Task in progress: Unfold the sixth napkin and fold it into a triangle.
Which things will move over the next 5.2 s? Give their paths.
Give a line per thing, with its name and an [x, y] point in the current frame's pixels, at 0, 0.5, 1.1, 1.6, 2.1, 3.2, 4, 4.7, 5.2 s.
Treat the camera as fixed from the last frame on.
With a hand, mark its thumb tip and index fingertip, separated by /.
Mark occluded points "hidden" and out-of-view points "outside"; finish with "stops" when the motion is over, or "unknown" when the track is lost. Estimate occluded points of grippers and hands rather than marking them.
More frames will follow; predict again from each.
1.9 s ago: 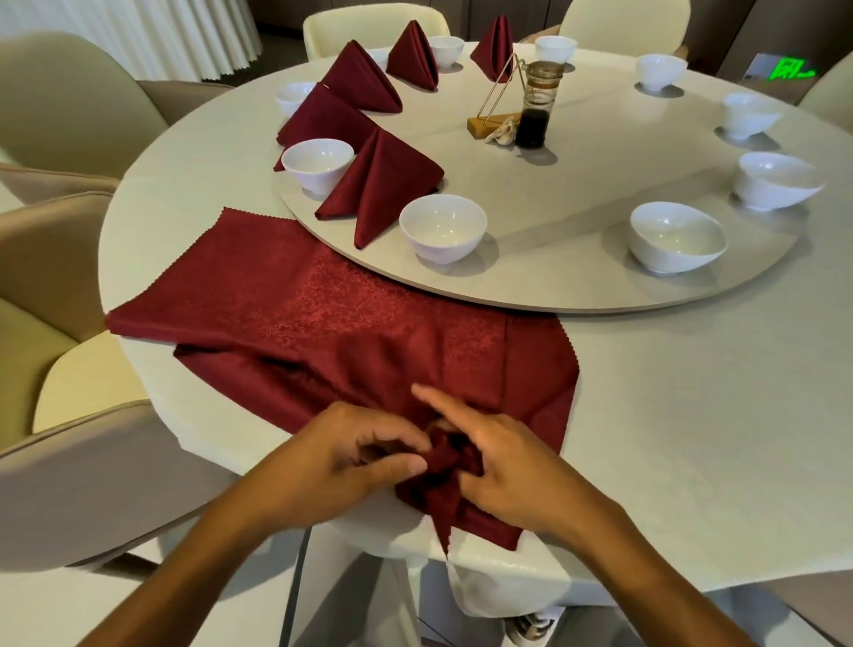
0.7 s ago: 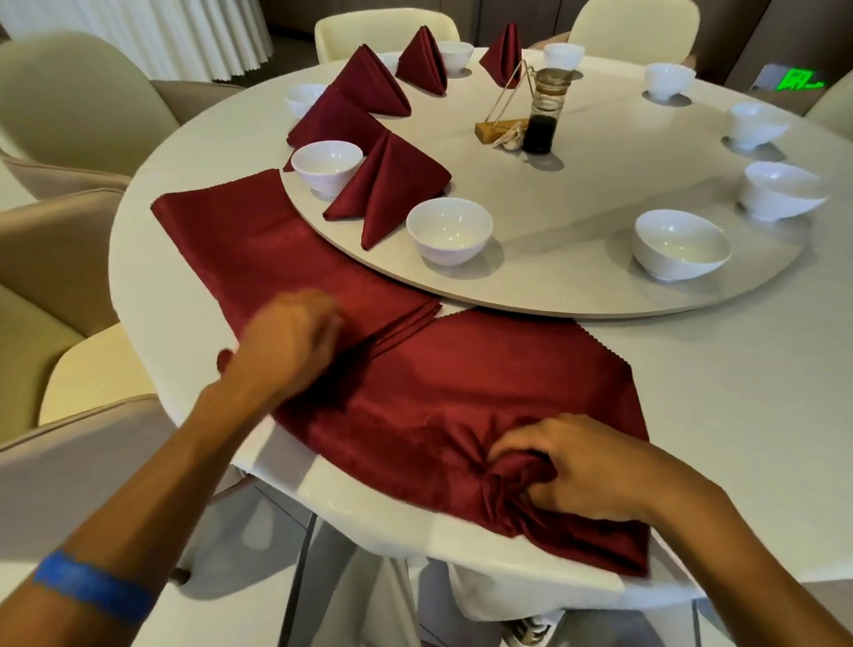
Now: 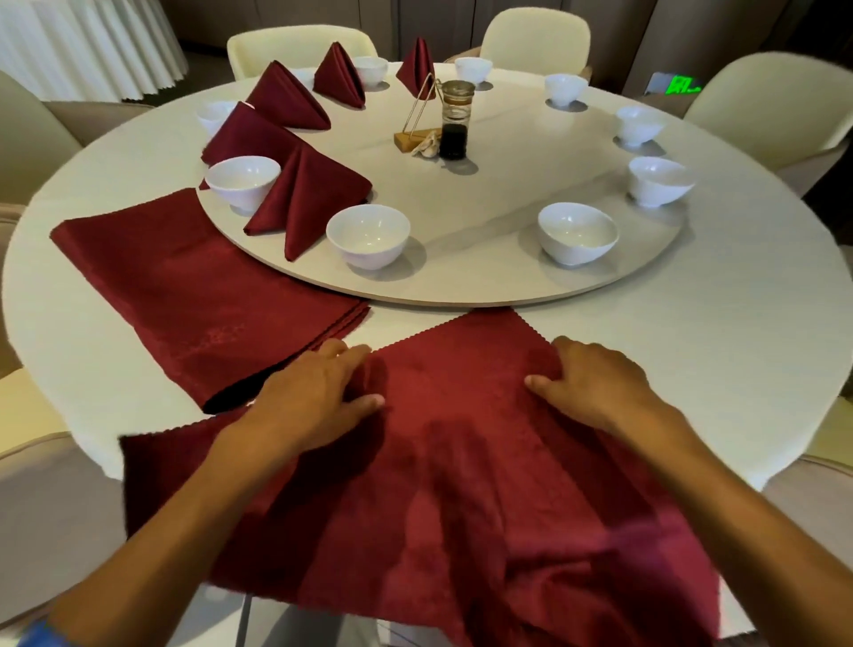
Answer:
dark red cloth napkin: [446, 494] [459, 439] [452, 403] [458, 405] [466, 410] [486, 365] [467, 366] [481, 381] [497, 383]
stack of flat dark red napkins: [200, 293] [200, 293] [200, 293] [200, 293] [200, 293] [200, 293] [176, 280] [192, 287] [192, 287]
left hand: [378, 399]/[367, 350] [373, 318]/[369, 315] [306, 354]/[277, 310] [381, 423]/[384, 410] [346, 561]/[408, 501] [401, 402]/[400, 372] [315, 349]/[313, 336] [367, 367]/[360, 343] [358, 356]/[360, 356]
right hand: [525, 375]/[552, 369] [558, 291]/[561, 303] [501, 320]/[517, 290] [497, 325]/[504, 289] [617, 561]/[583, 508] [542, 406]/[530, 363] [533, 410]/[521, 363] [553, 401]/[539, 369] [561, 409]/[560, 359]

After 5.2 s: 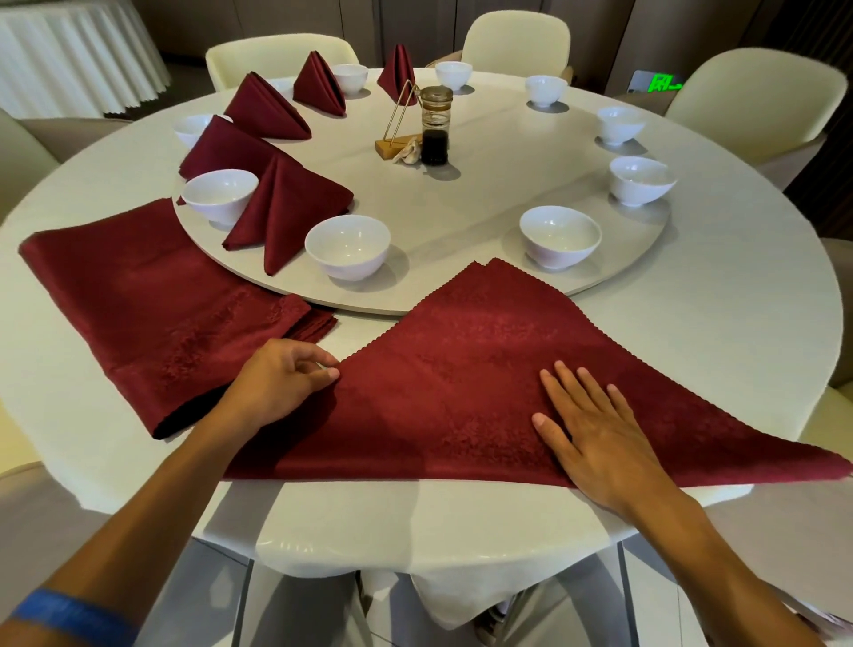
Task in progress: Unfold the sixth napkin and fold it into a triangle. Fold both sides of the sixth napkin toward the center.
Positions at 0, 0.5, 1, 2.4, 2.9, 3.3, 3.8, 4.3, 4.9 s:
dark red cloth napkin: [480, 394] [450, 392] [454, 393] [465, 383] [465, 383] [465, 383] [465, 383] [464, 387] [474, 382]
left hand: [340, 370]/[342, 370] [366, 350]/[369, 332] [379, 331]/[366, 346] [456, 451]/[448, 408] [476, 466]/[459, 415] [477, 465]/[463, 410] [444, 471]/[446, 417] [197, 457]/[211, 427] [346, 237]/[353, 228]
right hand: [545, 417]/[544, 365] [511, 369]/[519, 337] [529, 314]/[551, 325] [476, 438]/[478, 413] [582, 422]/[598, 394] [667, 418]/[691, 385] [481, 444]/[499, 411] [477, 448]/[498, 407] [448, 455]/[440, 438]

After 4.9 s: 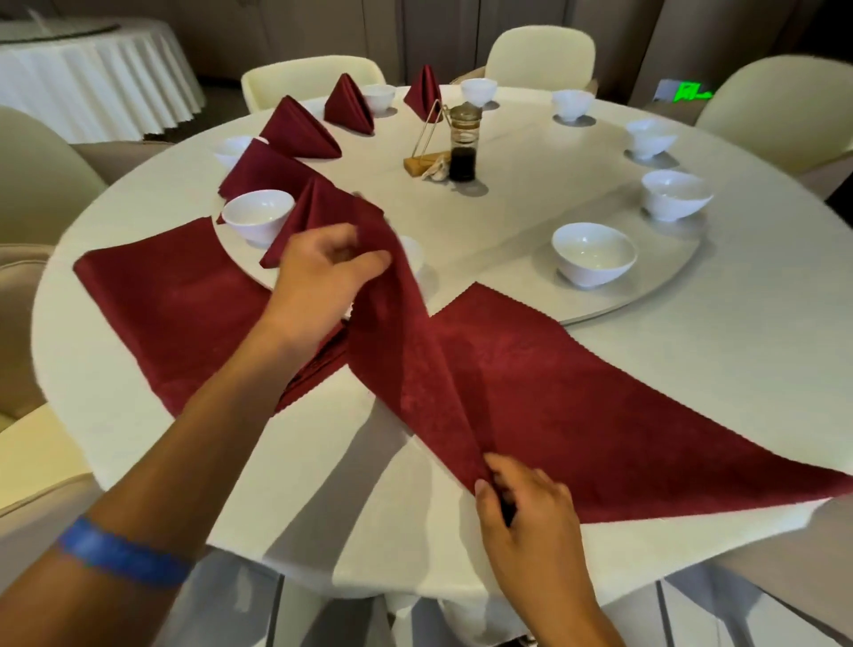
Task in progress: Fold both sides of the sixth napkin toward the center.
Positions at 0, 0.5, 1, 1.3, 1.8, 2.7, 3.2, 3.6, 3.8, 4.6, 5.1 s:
dark red cloth napkin: [513, 407] [527, 404] [527, 410] [526, 410] [524, 409] [518, 408] [516, 386] [491, 385] [491, 382] [495, 386] [498, 381]
left hand: [385, 260]/[392, 252] [396, 346]/[390, 325] [386, 382]/[387, 367] [385, 384]/[386, 370] [479, 547]/[482, 486] [522, 521]/[495, 450] [535, 528]/[502, 445] [529, 533]/[530, 468] [527, 516]/[521, 482] [506, 521]/[512, 473] [459, 465]/[489, 419]
right hand: [484, 479]/[475, 462] [507, 448]/[507, 437] [500, 489]/[504, 491] [515, 495]/[511, 483] [515, 495]/[513, 488] [759, 495]/[723, 467] [596, 285]/[602, 285] [497, 299]/[503, 296] [508, 291]/[512, 274] [561, 477]/[537, 418] [572, 435]/[543, 403]

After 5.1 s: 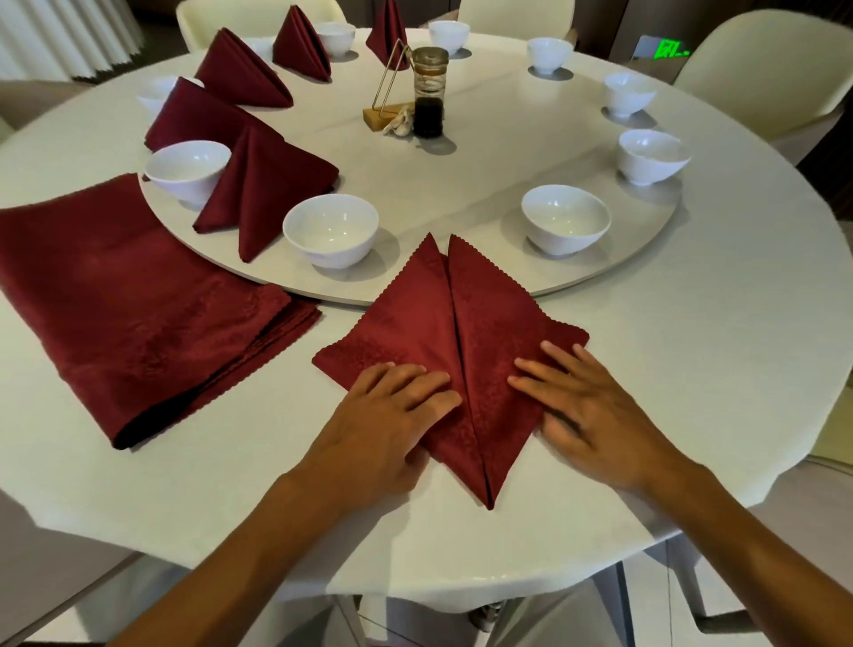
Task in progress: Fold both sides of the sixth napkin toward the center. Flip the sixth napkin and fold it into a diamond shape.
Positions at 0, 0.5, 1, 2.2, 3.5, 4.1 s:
dark red cloth napkin: [460, 360] [498, 444] [463, 457] [472, 479] [477, 473] [480, 406]
left hand: [418, 451]/[450, 400] [471, 306]/[489, 287] [434, 372]/[445, 372] [355, 444]/[363, 397] [445, 349]/[441, 340] [417, 335]/[424, 323]
right hand: [538, 414]/[508, 381] [598, 343]/[554, 324] [520, 389]/[488, 377] [467, 375]/[471, 326] [485, 338]/[489, 330] [514, 321]/[533, 323]

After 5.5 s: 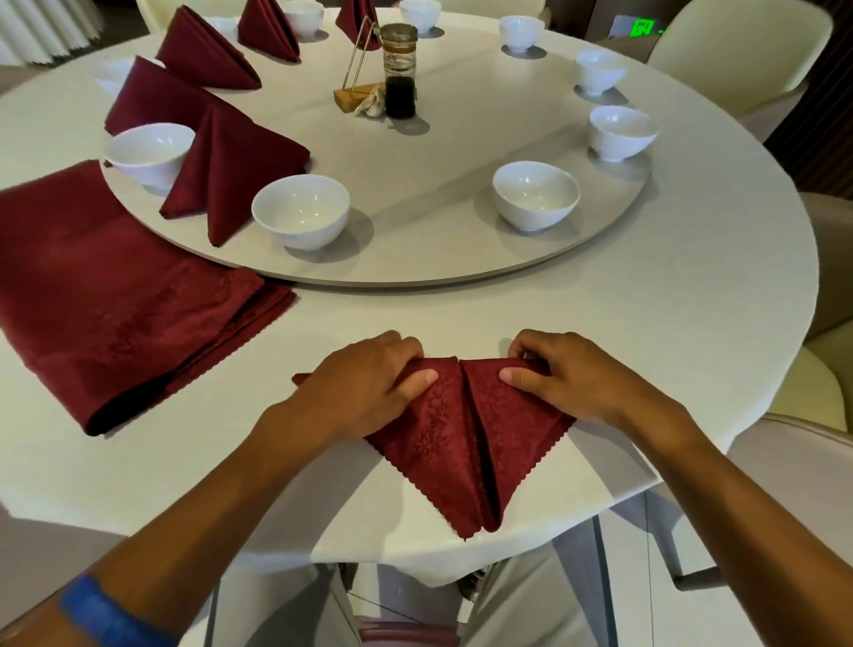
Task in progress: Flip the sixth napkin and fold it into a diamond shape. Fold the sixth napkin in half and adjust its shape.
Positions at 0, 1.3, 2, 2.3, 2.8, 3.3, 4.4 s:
dark red cloth napkin: [464, 420] [456, 408] [455, 382] [459, 377] [459, 377] [461, 379] [438, 378]
left hand: [431, 369]/[422, 368] [462, 491]/[463, 429] [490, 456]/[478, 413] [437, 411]/[457, 372] [358, 359]/[355, 319] [467, 350]/[471, 341] [431, 332]/[425, 328]
right hand: [501, 371]/[509, 372] [492, 459]/[482, 397] [479, 404]/[482, 347] [457, 444]/[472, 401] [442, 458]/[460, 408] [443, 453]/[461, 408] [460, 347]/[463, 338]

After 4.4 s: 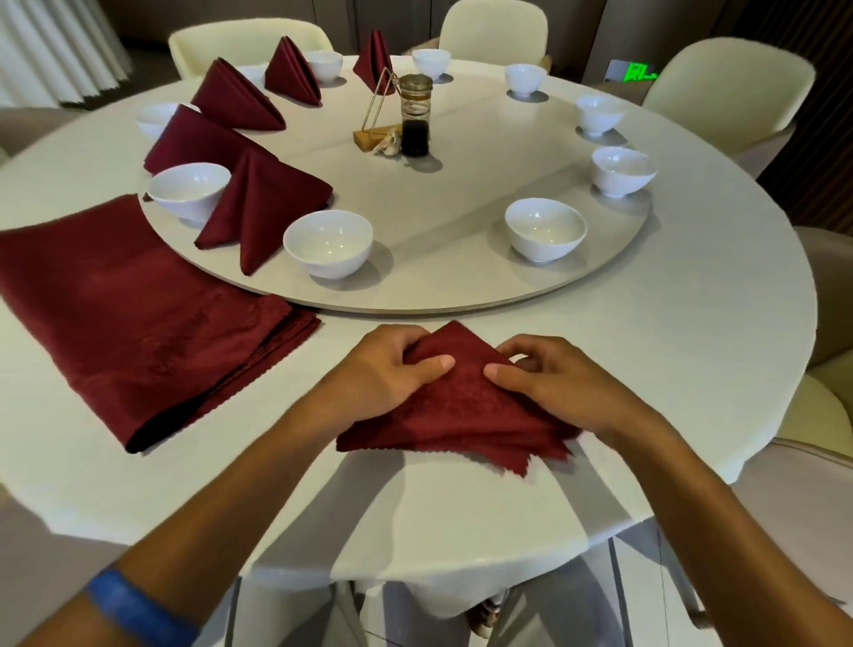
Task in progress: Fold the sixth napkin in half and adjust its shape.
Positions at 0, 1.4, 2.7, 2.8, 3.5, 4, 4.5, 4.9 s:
dark red cloth napkin: [460, 400] [440, 392] [447, 406] [449, 404] [455, 379] [452, 402] [441, 408] [441, 408]
left hand: [453, 356]/[447, 353] [416, 409]/[397, 384] [416, 416]/[408, 383] [418, 410]/[413, 374] [445, 377]/[437, 318] [420, 405]/[418, 363] [424, 406]/[431, 368] [396, 415]/[402, 376]
right hand: [482, 370]/[483, 362] [496, 393]/[491, 362] [501, 404]/[506, 353] [497, 404]/[505, 355] [484, 371]/[458, 355] [503, 384]/[504, 379] [464, 405]/[464, 354] [482, 390]/[483, 367]

